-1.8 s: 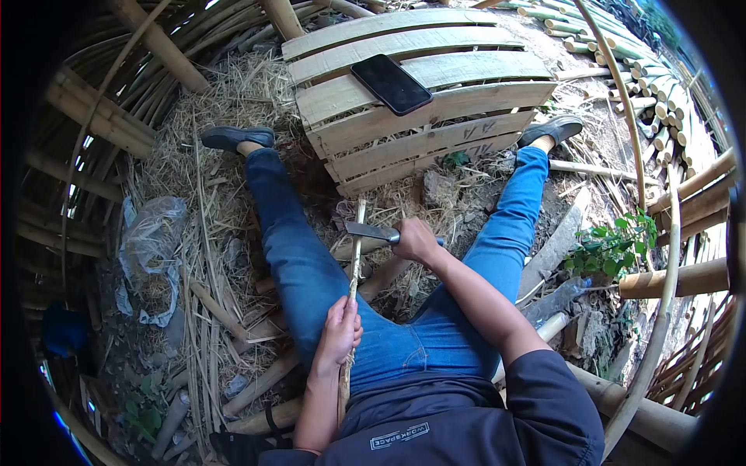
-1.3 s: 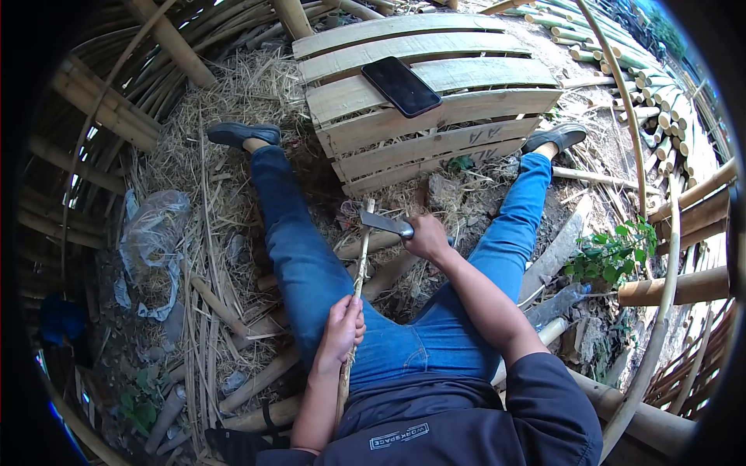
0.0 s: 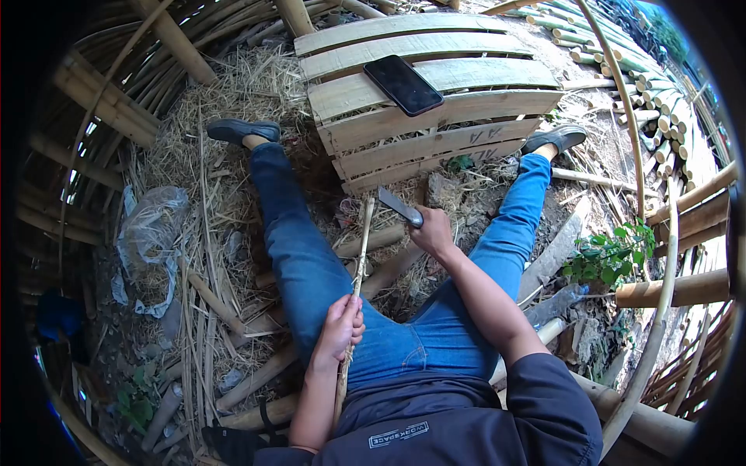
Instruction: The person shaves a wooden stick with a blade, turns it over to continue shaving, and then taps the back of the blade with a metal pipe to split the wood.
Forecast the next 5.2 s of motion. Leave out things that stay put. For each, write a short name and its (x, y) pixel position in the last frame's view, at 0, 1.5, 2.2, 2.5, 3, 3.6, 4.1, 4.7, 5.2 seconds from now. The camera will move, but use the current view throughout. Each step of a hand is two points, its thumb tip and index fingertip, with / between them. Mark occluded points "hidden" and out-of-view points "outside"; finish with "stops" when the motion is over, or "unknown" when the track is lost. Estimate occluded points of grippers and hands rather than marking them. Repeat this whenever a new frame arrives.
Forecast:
knife with metal pipe handle: (414, 217) (411, 223) (409, 225) (405, 225) (401, 230) (415, 210) (417, 205) stops
right hand: (412, 223)/(413, 220) (394, 229)/(406, 238) (409, 230)/(411, 229) (409, 232)/(408, 227) (386, 238)/(407, 248) (392, 215)/(399, 215) (393, 208)/(397, 211) stops

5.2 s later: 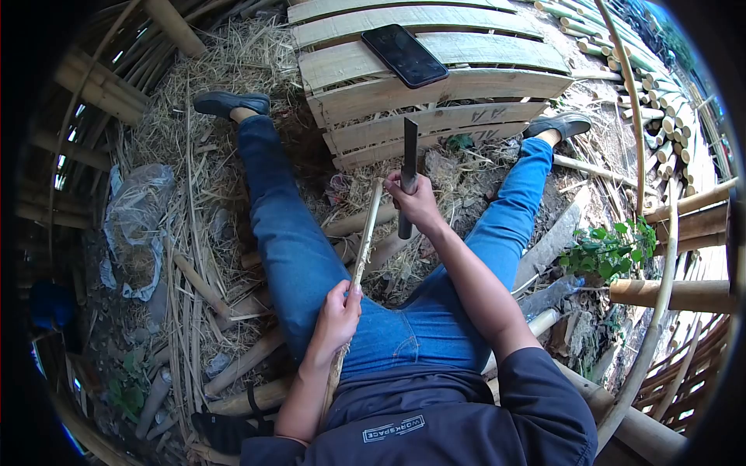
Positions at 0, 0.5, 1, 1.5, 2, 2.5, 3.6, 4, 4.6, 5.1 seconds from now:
thin pale wooden stick: (356, 282) (351, 281) (350, 282) (355, 282) (357, 282) (353, 281) (320, 274) (339, 275) stops
knife with metal pipe handle: (408, 182) (408, 192) (414, 193) (419, 186) (413, 184) (424, 205) (377, 222) (389, 219) stops
left hand: (357, 286)/(361, 301) (354, 283)/(356, 297) (352, 284)/(354, 297) (357, 286)/(359, 301) (360, 287)/(361, 301) (355, 284)/(357, 298) (325, 265)/(329, 279) (341, 273)/(341, 285) (348, 277)/(344, 289) (347, 277)/(344, 291)
right hand: (386, 183)/(387, 187) (387, 197)/(390, 197) (391, 199)/(398, 204) (391, 187)/(396, 188) (388, 185)/(392, 187) (441, 179)/(428, 205) (370, 237)/(376, 223) (378, 226)/(388, 224) (391, 219)/(393, 219) (394, 219)/(395, 214)

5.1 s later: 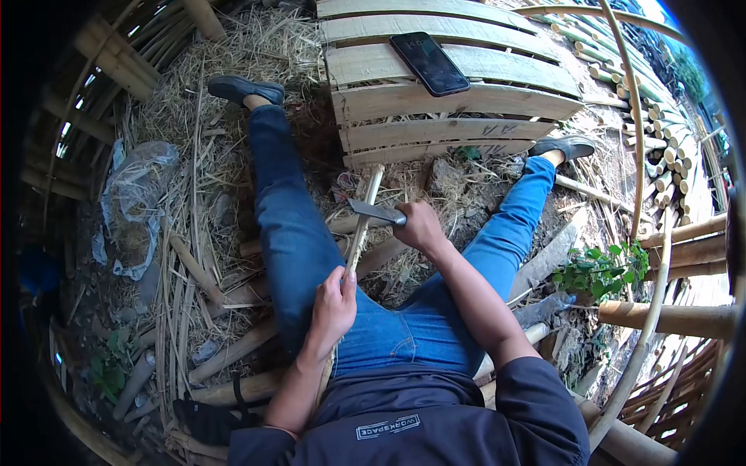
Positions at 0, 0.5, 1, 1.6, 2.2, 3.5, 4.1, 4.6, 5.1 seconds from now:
thin pale wooden stick: (350, 273) (337, 263) (340, 259) (351, 267) stops
knife with metal pipe handle: (397, 217) (409, 208) (398, 219) (414, 201) (400, 210) (407, 203) (399, 207) (402, 205) (395, 209)
left hand: (353, 273)/(348, 287) (339, 259)/(338, 260) (341, 250)/(343, 267) (355, 266)/(350, 274) stops
right hand: (400, 221)/(401, 217) (396, 211)/(411, 218) (395, 224)/(399, 221) (417, 210)/(417, 207) (408, 216)/(407, 213) (413, 209)/(414, 209) (407, 215)/(407, 213) (409, 214)/(409, 212) (400, 217)/(402, 216)

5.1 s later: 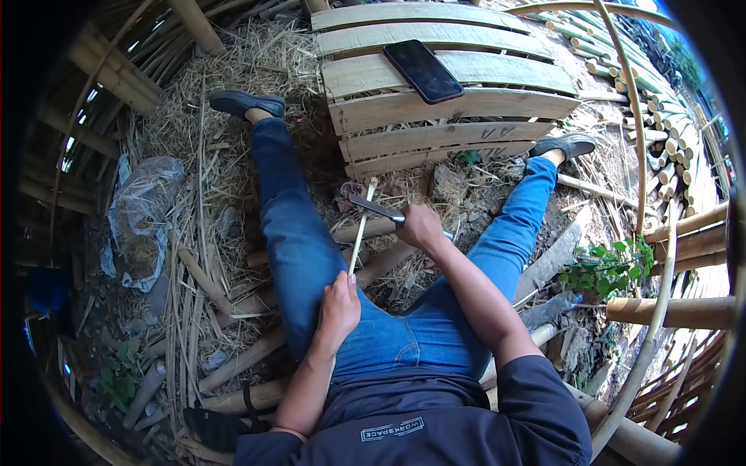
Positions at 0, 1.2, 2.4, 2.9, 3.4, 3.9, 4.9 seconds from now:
knife with metal pipe handle: (397, 217) (395, 222) (402, 221) (388, 236) (387, 240) (384, 243) (393, 234)
right hand: (402, 225)/(404, 223) (402, 228)/(402, 225) (401, 222)/(409, 220) (379, 242)/(395, 245) (395, 245)/(394, 242) (390, 248)/(388, 245) (395, 244)/(398, 243)

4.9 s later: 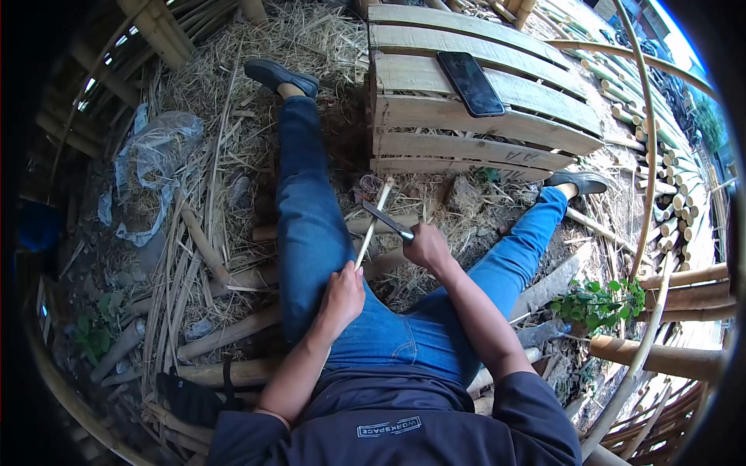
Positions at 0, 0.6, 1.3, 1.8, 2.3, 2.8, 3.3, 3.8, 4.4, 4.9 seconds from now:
knife with metal pipe handle: (407, 233) (402, 244) (397, 247) (411, 234) (399, 238) (426, 220) (400, 239) (431, 219) (404, 238) (430, 217)
right hand: (408, 243)/(410, 243) (404, 254)/(408, 252) (402, 251)/(403, 249) (415, 242)/(416, 238) (406, 245)/(405, 242) (429, 228)/(430, 225) (406, 244)/(407, 241) (434, 226)/(436, 223) (411, 244)/(410, 243) (434, 226)/(435, 224)

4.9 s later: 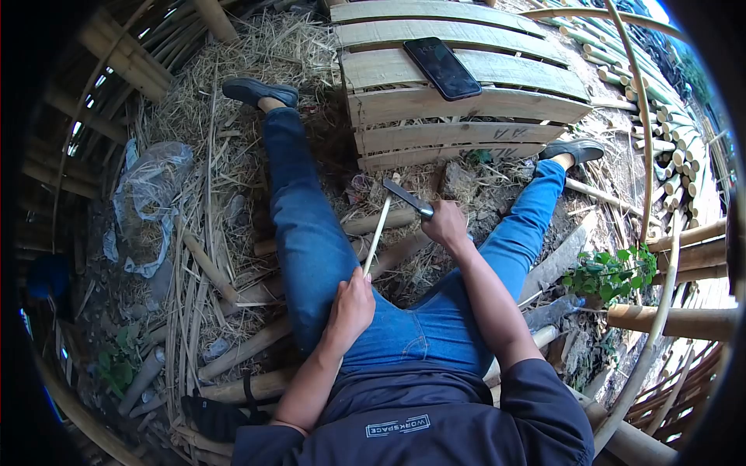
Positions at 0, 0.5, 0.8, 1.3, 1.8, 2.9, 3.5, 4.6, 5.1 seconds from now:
knife with metal pipe handle: (424, 209) (400, 235) (424, 210) (404, 232) (423, 210) (414, 221) (407, 230) (401, 233) (404, 224)
right hand: (429, 217)/(430, 214) (407, 240)/(407, 239) (431, 216)/(431, 214) (410, 238)/(410, 236) (427, 216)/(428, 214) (420, 227)/(420, 223) (411, 235)/(412, 231) (407, 240)/(407, 235) (409, 229)/(410, 224)

